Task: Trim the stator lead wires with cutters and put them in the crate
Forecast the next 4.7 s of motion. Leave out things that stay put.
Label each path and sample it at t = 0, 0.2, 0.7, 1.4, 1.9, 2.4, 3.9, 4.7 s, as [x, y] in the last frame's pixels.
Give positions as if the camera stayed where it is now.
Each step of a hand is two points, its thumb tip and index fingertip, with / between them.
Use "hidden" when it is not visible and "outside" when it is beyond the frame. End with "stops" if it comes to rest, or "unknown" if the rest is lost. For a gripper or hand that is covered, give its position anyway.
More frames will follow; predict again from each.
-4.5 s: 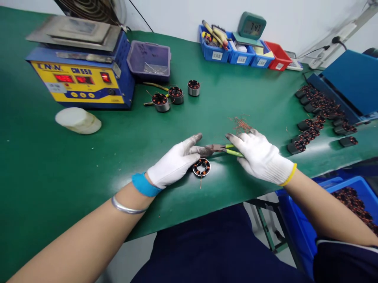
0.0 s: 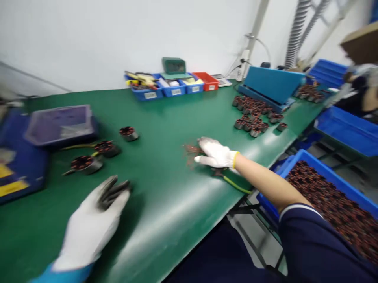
copper-wound metal stator: [87, 164] [87, 164] [126, 191] [142, 214] [146, 215] [145, 216] [146, 212] [142, 217]
left hand: [128, 190]/[119, 176] [101, 177]/[44, 174] [134, 195]/[102, 168] [155, 213]/[119, 183] [157, 216]/[121, 183] [153, 215]/[119, 183] [152, 219]/[137, 181] [146, 217]/[144, 203]
right hand: [196, 162]/[199, 143] [219, 176]/[218, 149] [195, 186]/[191, 164] [136, 213]/[136, 205] [168, 195]/[172, 197] [146, 197]/[143, 200] [156, 193]/[160, 194] [162, 213]/[166, 207]

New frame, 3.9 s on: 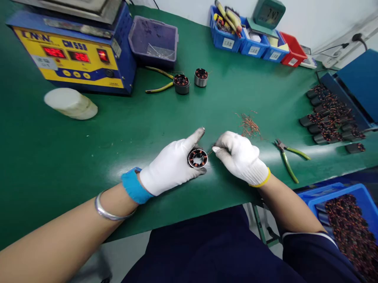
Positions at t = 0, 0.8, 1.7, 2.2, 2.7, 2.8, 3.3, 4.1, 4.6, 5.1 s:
copper-wound metal stator: [198, 159] [194, 161] [195, 162] [197, 165] [197, 166] [200, 164] [198, 165] [199, 165] [208, 180] [204, 186]
left hand: [204, 168]/[202, 129] [205, 164]/[206, 151] [202, 164]/[205, 157] [202, 161]/[205, 161] [201, 162]/[205, 162] [203, 163]/[205, 162] [201, 164]/[206, 162] [192, 146]/[198, 151] [193, 185]/[193, 183] [193, 173]/[187, 192]
right hand: [217, 149]/[216, 151] [212, 167]/[211, 163] [211, 165]/[207, 156] [215, 159]/[212, 164] [216, 170]/[212, 156] [206, 170]/[212, 171] [205, 167]/[211, 171] [212, 171]/[210, 174] [225, 186]/[223, 189] [224, 186]/[221, 189]

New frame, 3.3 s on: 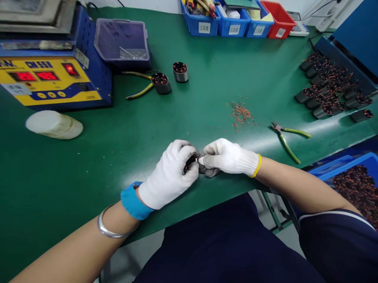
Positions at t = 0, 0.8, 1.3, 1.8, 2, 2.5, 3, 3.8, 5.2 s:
copper-wound metal stator: [191, 163] [191, 162] [199, 176] [196, 183] [198, 179] [194, 168] [197, 173] [192, 165] [204, 166]
left hand: [194, 161]/[198, 158] [178, 145]/[189, 149] [176, 185]/[179, 182] [171, 173]/[173, 192] [199, 169]/[201, 186] [204, 176]/[195, 146] [206, 181]/[199, 163] [197, 177]/[192, 135] [200, 174]/[197, 167]
right hand: [198, 164]/[204, 166] [203, 166]/[203, 170] [215, 179]/[216, 182] [214, 180]/[214, 183] [211, 177]/[213, 181] [209, 178]/[212, 181] [214, 173]/[214, 176] [265, 158]/[276, 119] [200, 183]/[199, 157]

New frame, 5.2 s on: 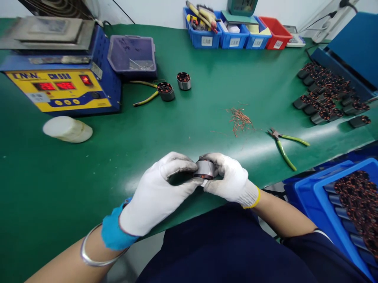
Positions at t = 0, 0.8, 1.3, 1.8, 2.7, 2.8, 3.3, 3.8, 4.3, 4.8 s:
copper-wound metal stator: [204, 169] [199, 176] [200, 177] [204, 180] [208, 187] [207, 184] [204, 174] [199, 174] [203, 178] [201, 174]
left hand: [200, 177]/[197, 170] [203, 181]/[202, 173] [189, 166]/[184, 152] [177, 160]/[172, 167] [143, 134]/[146, 159] [179, 165]/[168, 179] [193, 164]/[192, 157] [203, 175]/[201, 169] [206, 176]/[202, 174] [203, 171]/[199, 171]
right hand: [200, 185]/[200, 160] [198, 190]/[197, 167] [199, 190]/[198, 170] [201, 189]/[197, 176] [206, 194]/[198, 185] [204, 190]/[199, 182] [198, 174]/[194, 170] [204, 150]/[204, 158] [203, 147]/[203, 145] [247, 134]/[246, 125]

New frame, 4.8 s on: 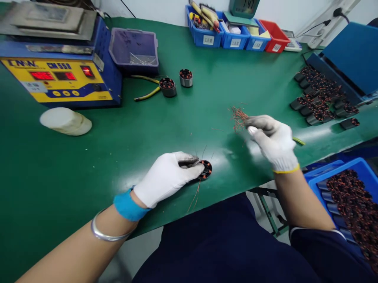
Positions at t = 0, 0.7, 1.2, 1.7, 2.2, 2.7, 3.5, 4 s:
green-handled wire cutters: [294, 141] [278, 144] [277, 140] [254, 141] [214, 140] [211, 140] [207, 139] [202, 140]
left hand: [206, 166]/[201, 167] [197, 156]/[196, 129] [191, 158]/[180, 133] [191, 153]/[184, 135] [195, 152]/[186, 135] [195, 152]/[188, 133] [197, 154]/[183, 132] [194, 155]/[184, 133]
right hand: [249, 131]/[248, 123] [283, 158]/[289, 149] [283, 150]/[287, 138] [259, 152]/[255, 129] [235, 147]/[218, 129] [232, 146]/[214, 131] [228, 143]/[210, 126] [223, 141]/[205, 125]

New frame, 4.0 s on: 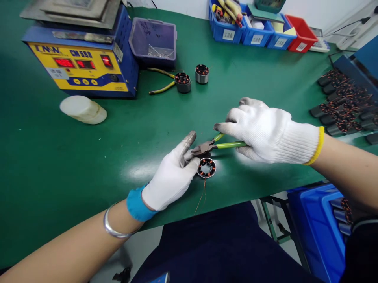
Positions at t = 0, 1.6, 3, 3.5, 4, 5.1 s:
green-handled wire cutters: [215, 144] [252, 174] [250, 161] [304, 164] stops
copper-wound metal stator: [206, 167] [198, 166] [197, 167] [201, 173] hidden hidden
copper-wound metal stator: [183, 83] [183, 83] [183, 83] [183, 83] [183, 83] [200, 165]
left hand: [204, 157]/[194, 132] [208, 158]/[204, 150] [200, 138]/[190, 122] unknown
right hand: [235, 145]/[218, 127] [261, 202]/[238, 175] [257, 176]/[254, 153] [203, 176]/[194, 171] [337, 138]/[336, 129] [212, 169]/[214, 159]

